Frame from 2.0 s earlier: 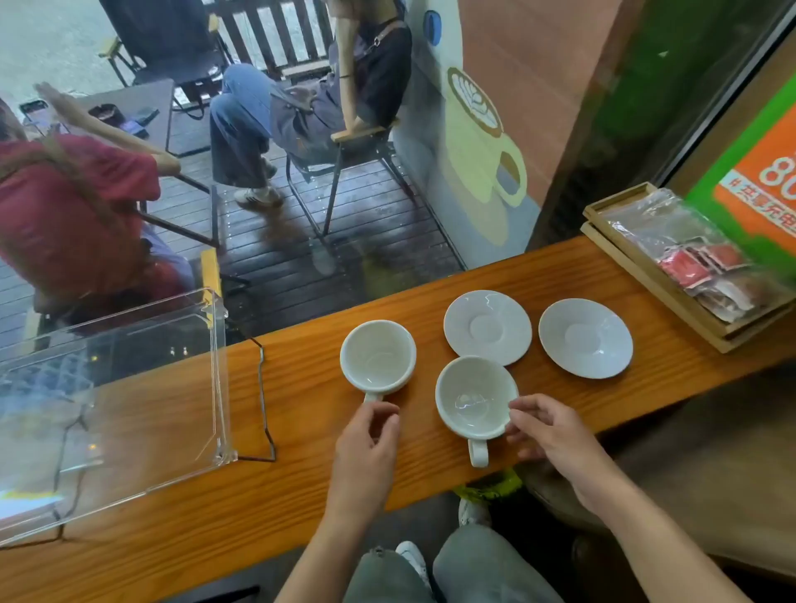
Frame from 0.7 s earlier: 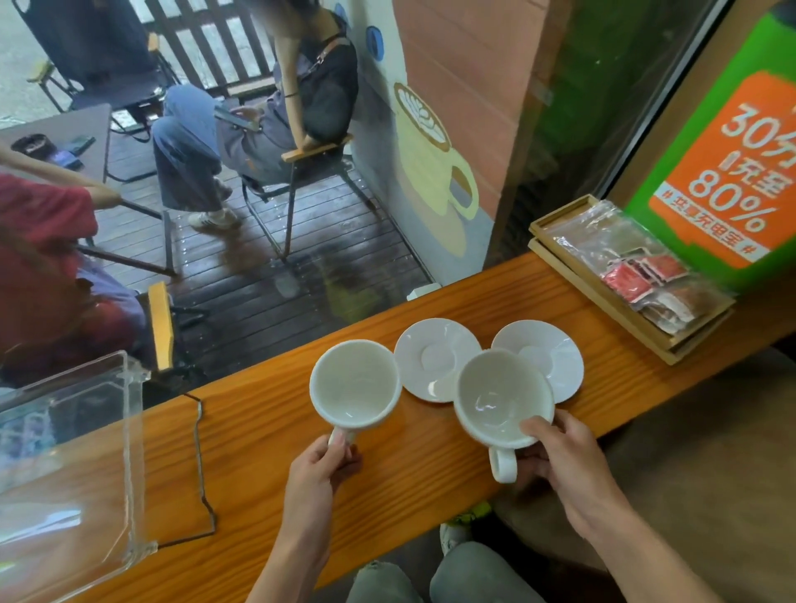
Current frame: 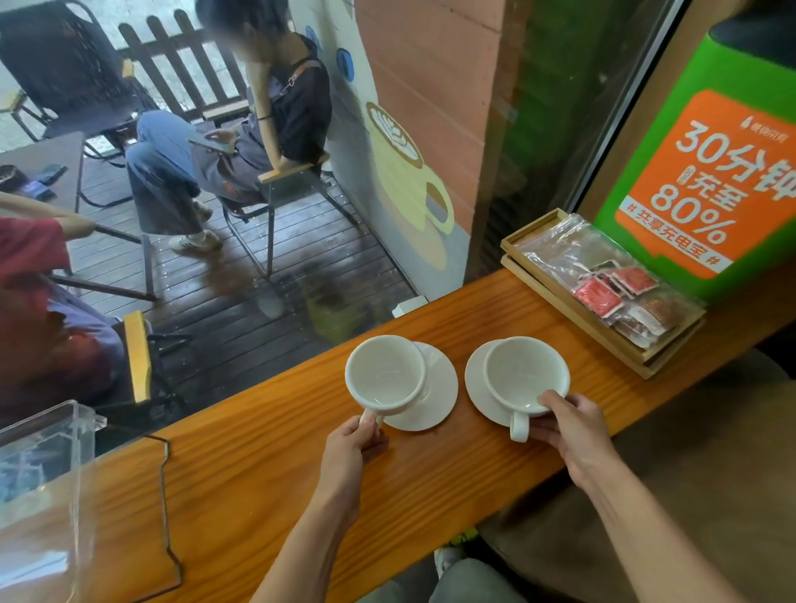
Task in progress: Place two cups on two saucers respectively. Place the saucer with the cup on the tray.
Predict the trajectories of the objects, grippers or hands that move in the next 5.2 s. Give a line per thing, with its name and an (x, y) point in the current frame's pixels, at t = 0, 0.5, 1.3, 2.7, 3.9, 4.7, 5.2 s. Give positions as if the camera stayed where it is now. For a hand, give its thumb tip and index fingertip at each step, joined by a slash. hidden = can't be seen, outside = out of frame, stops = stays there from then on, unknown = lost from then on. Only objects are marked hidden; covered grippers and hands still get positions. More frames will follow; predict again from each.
white ceramic cup: (386, 375) (405, 375) (411, 371) (412, 373) (327, 440) outside outside
white saucer: (417, 388) (417, 388) (417, 388) (413, 387) (342, 458) outside outside
left hand: (367, 409)/(383, 434) (386, 411)/(407, 435) (401, 392)/(376, 373) (373, 351)/(366, 364) (291, 454)/(301, 447) outside outside
right hand: (533, 394)/(536, 389) (532, 391)/(537, 386) (550, 374)/(542, 368) (438, 377)/(441, 377) (369, 426)/(374, 413) outside outside

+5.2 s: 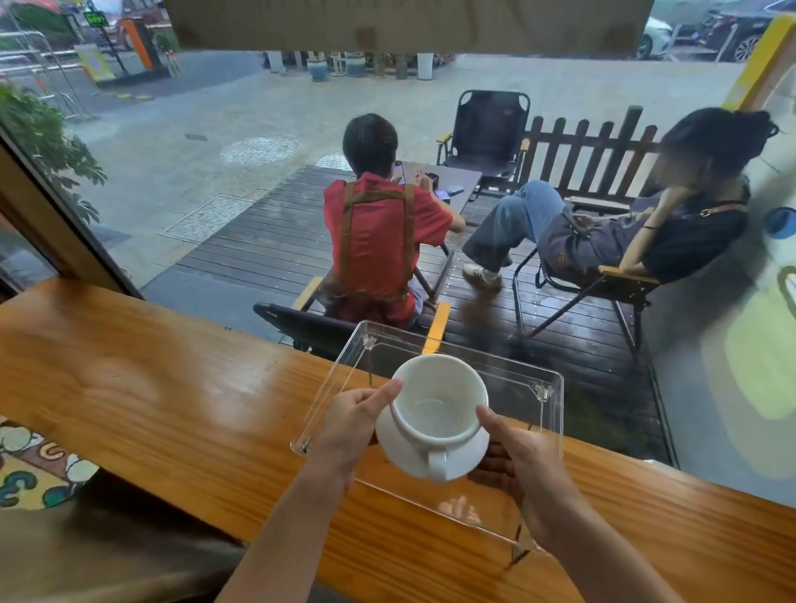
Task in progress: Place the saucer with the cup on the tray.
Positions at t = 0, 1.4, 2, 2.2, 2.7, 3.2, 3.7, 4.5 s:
white ceramic cup: (439, 403) (398, 353) stops
white saucer: (433, 429) (400, 377) (394, 374) stops
left hand: (403, 380)/(405, 402) (377, 359)/(373, 356) (616, 427)/(589, 377) (769, 495)/(728, 436) outside outside outside outside/(749, 451)
right hand: (478, 412)/(459, 434) (433, 367)/(428, 381) (690, 432)/(683, 418) outside outside outside outside outside

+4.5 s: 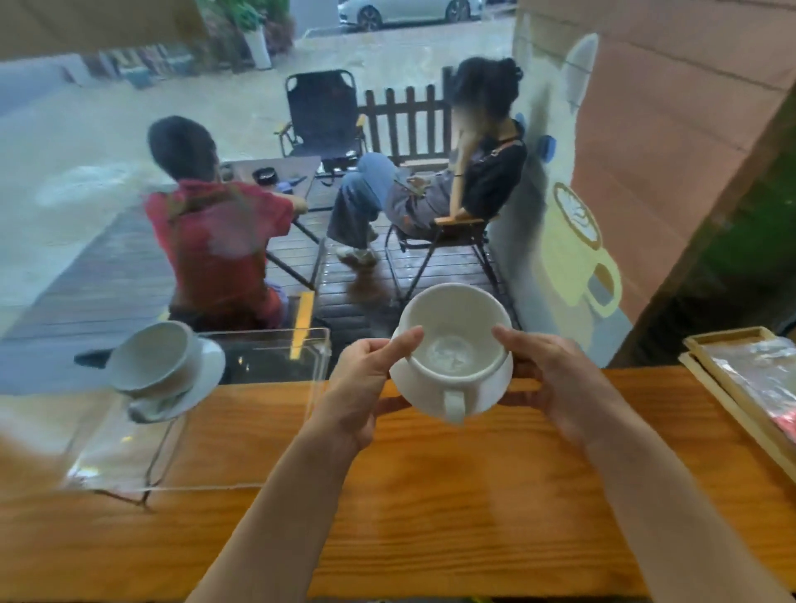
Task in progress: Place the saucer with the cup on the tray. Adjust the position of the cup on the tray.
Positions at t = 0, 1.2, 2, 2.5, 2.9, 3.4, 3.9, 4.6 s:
white ceramic cup: (455, 336) (262, 354) (267, 355) (268, 356) (269, 354) (267, 356) (278, 355) (279, 354)
white saucer: (451, 367) (265, 377) (266, 378) (264, 381) (262, 381) (258, 381) (270, 381) (270, 380)
left hand: (424, 330)/(417, 344) (227, 349)/(227, 352) (237, 366)/(237, 358) (192, 531)/(205, 529) (247, 489)/(228, 452) (246, 485)/(233, 450) (245, 484)/(232, 449) (249, 491)/(238, 457)
right hand: (491, 330)/(477, 347) (284, 335)/(288, 339) (287, 350)/(293, 350) (281, 360)/(298, 352) (286, 370)/(300, 362) (286, 368)/(298, 353) (282, 419)/(286, 395) (285, 430)/(282, 409)

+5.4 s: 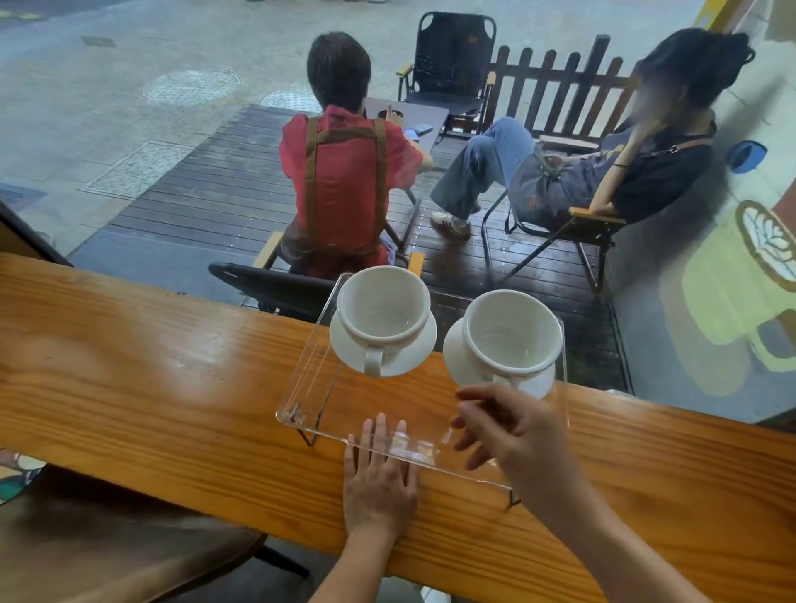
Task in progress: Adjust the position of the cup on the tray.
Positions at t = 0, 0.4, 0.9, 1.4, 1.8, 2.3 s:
left hand: (418, 463)/(403, 424) (420, 472)/(406, 447) (419, 465)/(405, 446) (420, 465)/(404, 442) (421, 467)/(402, 435) (417, 457)/(400, 423)
right hand: (457, 409)/(449, 395) (414, 361)/(414, 361) (401, 356)/(403, 353) (389, 356)/(390, 361) (395, 353)/(388, 366) (396, 354)/(387, 373)

